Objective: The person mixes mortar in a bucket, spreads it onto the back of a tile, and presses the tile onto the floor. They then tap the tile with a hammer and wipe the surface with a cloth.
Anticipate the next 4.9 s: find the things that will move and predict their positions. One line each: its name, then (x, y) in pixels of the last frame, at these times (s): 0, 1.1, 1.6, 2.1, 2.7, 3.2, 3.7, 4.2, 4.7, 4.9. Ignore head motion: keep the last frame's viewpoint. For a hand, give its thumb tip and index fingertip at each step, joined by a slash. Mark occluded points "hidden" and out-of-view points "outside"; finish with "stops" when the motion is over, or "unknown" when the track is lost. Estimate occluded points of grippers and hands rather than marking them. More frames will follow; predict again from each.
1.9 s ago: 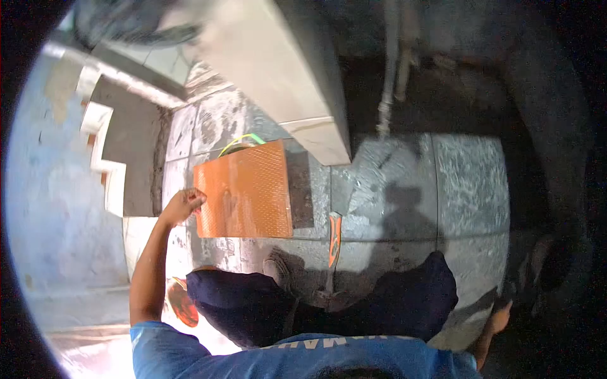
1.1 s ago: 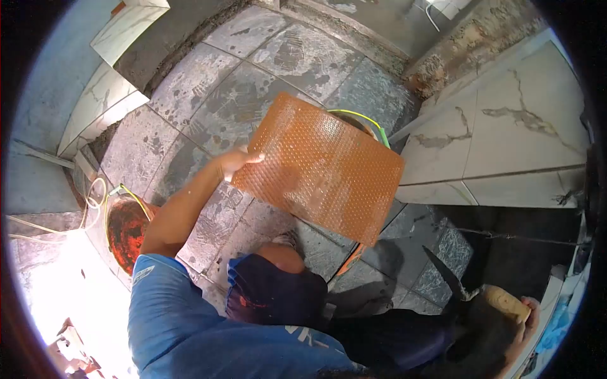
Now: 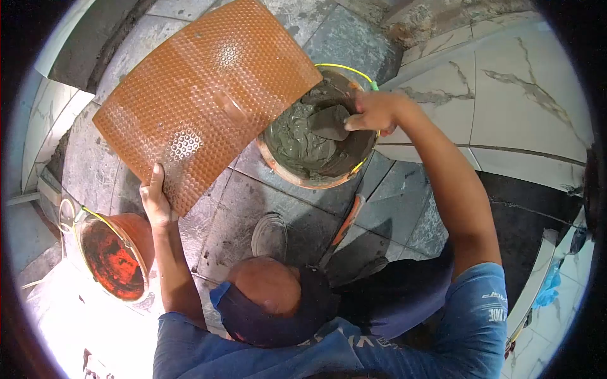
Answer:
rectangular tile with orange textured back: (204, 99) (193, 99) (164, 122) (175, 136) (183, 135) stops
trowel with wooden handle: (345, 121) (316, 120) (312, 96) (330, 88) (332, 101) (332, 83) (330, 101) (348, 136) (295, 175) (310, 157)
orange bucket of grey mortar: (318, 133) (318, 133) (318, 133) (318, 133) (318, 133) (318, 133) (307, 122) (311, 126) (307, 128) (304, 123)
left hand: (156, 166)/(160, 153) (148, 155)/(153, 143) (143, 173)/(145, 166) (161, 187)/(165, 182) (178, 187)/(184, 193) (181, 187)/(190, 207) (267, 131)/(260, 113) (282, 142)/(290, 107) (266, 135)/(262, 109) (265, 133)/(258, 108)
right hand: (362, 128)/(373, 124) (335, 114)/(339, 111) (324, 111)/(326, 108) (348, 97)/(351, 99) (353, 123)/(360, 125) (365, 101)/(368, 100) (353, 121)/(356, 118) (355, 146)/(357, 141) (301, 173)/(290, 190) (307, 162)/(313, 168)

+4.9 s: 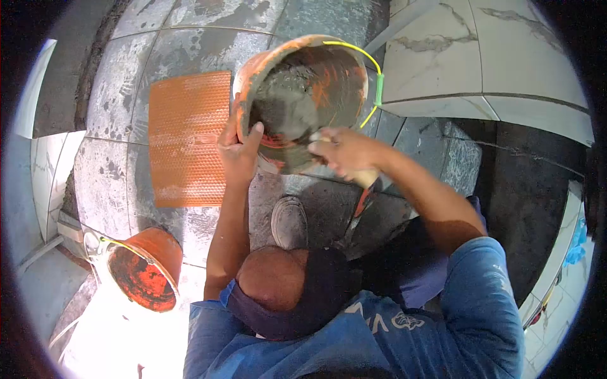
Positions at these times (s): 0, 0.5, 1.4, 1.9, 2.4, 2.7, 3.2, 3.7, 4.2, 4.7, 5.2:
rectangular tile with orange textured back: (190, 139) (190, 139) (190, 139) (190, 139) (190, 139) (190, 139) (194, 140) (196, 138) (186, 142) (143, 155) (256, 128)
trowel with wooden handle: (313, 140) (306, 141) (360, 124) (314, 156) (301, 118) (341, 132) (338, 132) (332, 135) (338, 134) (364, 137) (421, 145)
orange bucket of grey mortar: (302, 102) (310, 99) (315, 107) (306, 100) (286, 93) (287, 118) (337, 178) stops
left hand: (258, 126)/(245, 103) (266, 123)/(251, 93) (271, 127)/(257, 96) (264, 119)/(249, 94) (241, 112)/(236, 101) (250, 128)/(242, 115) (188, 185)/(193, 189) (178, 194)/(189, 196) (172, 191)/(174, 180) (121, 238)/(120, 215) (190, 194)/(191, 164)
right hand: (310, 147)/(320, 150) (331, 165)/(332, 156) (375, 141)/(375, 132) (324, 185)/(321, 175) (312, 166)/(310, 155) (358, 184)/(356, 172) (360, 177)/(356, 167) (356, 177)/(352, 165) (357, 175)/(353, 165) (386, 191)/(380, 178) (441, 211)/(435, 189)

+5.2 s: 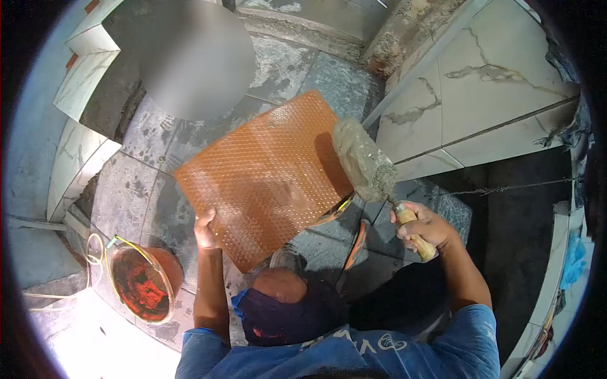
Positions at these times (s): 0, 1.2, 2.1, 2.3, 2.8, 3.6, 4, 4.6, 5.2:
rectangular tile with orange textured back: (266, 178) (290, 177) (292, 174) (293, 172) (293, 173) (288, 174) (292, 173) stops
trowel with wooden handle: (381, 186) (329, 222) (345, 175) (343, 180) (311, 191) (334, 153) (350, 153) (357, 173) (343, 213)
left hand: (210, 212)/(213, 193) (234, 185)/(246, 180) (239, 192)/(246, 185) (239, 192)/(246, 185) (230, 191)/(243, 183) (228, 193)/(244, 187) (230, 192)/(244, 185) (229, 192)/(244, 185) (228, 189)/(246, 181)
right hand: (401, 234)/(397, 220) (337, 253)/(344, 243) (371, 190)/(377, 183) (361, 188)/(370, 188) (320, 200)/(327, 196) (348, 161)/(357, 162) (358, 164)/(365, 172) (366, 181)/(372, 186) (355, 226)/(358, 241)

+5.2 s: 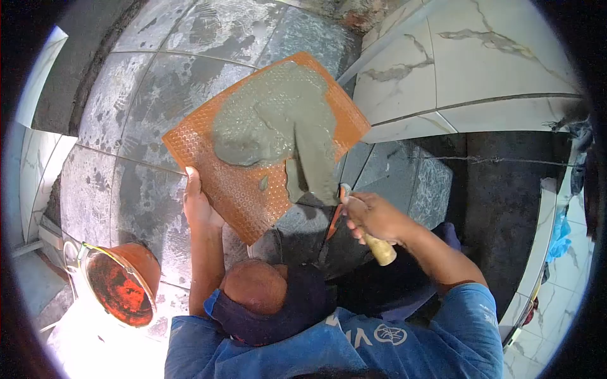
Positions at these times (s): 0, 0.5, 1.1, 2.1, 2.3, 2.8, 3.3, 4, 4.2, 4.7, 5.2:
rectangular tile with orange textured back: (264, 144) (261, 146) (252, 149) (257, 143) (256, 141) (262, 138) (262, 138) (266, 138) stops
trowel with wooden handle: (328, 185) (284, 186) (263, 178) (290, 125) (312, 113) (330, 110) (321, 100) (339, 126) (331, 132) (330, 100) (338, 131)
left hand: (188, 168)/(209, 155) (189, 170)/(209, 155) (168, 185)/(208, 156) (180, 175)/(204, 156) stops
right hand: (344, 200)/(348, 216) (305, 207)/(318, 203) (290, 184)/(301, 173) (309, 138)/(322, 136) (325, 127)/(336, 129) (344, 121)/(352, 129) (334, 110)/(341, 125) (353, 141)/(357, 144) (350, 150)/(353, 160) (340, 107)/(345, 121) (352, 145)/(359, 146)

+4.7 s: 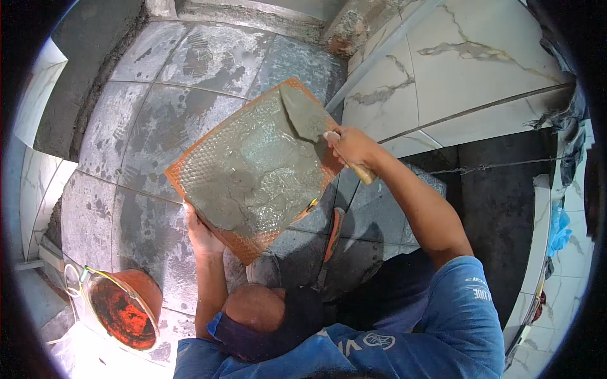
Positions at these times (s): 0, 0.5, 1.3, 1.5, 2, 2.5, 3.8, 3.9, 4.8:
rectangular tile with orange textured back: (259, 168) (259, 168) (259, 169) (257, 171) (251, 177) (249, 181) (249, 174) (251, 173) (255, 173)
trowel with wooden handle: (317, 129) (326, 158) (328, 198) (296, 219) (287, 214) (278, 218) (312, 135) (322, 132) (329, 169)
right hand: (326, 135)/(332, 148) (339, 171)/(347, 171) (343, 209)/(351, 221) (314, 236)/(323, 239) (315, 234)/(326, 226) (309, 228)/(317, 216) (325, 148)/(336, 148) (337, 145)/(347, 149) (345, 182)/(353, 191)

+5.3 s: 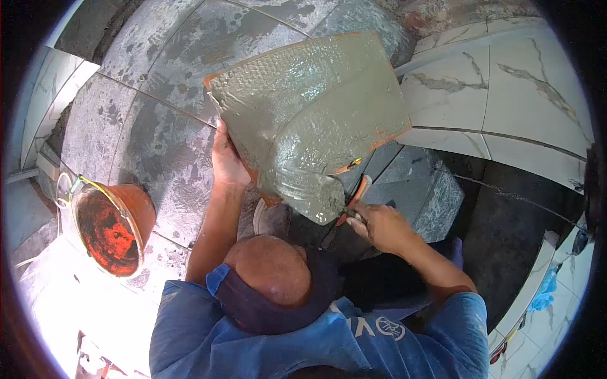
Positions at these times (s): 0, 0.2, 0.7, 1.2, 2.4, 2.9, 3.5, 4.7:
rectangular tile with orange textured back: (307, 114) (305, 113) (314, 108) (318, 108) (146, 32) hidden outside outside
trowel with wooden handle: (324, 202) (330, 198) (354, 163) (406, 154) hidden hidden (349, 89) (349, 89)
right hand: (354, 220)/(359, 210) (358, 223)/(363, 211) (378, 191)/(387, 189) (420, 173)/(420, 178) (342, 370)/(426, 137) unknown

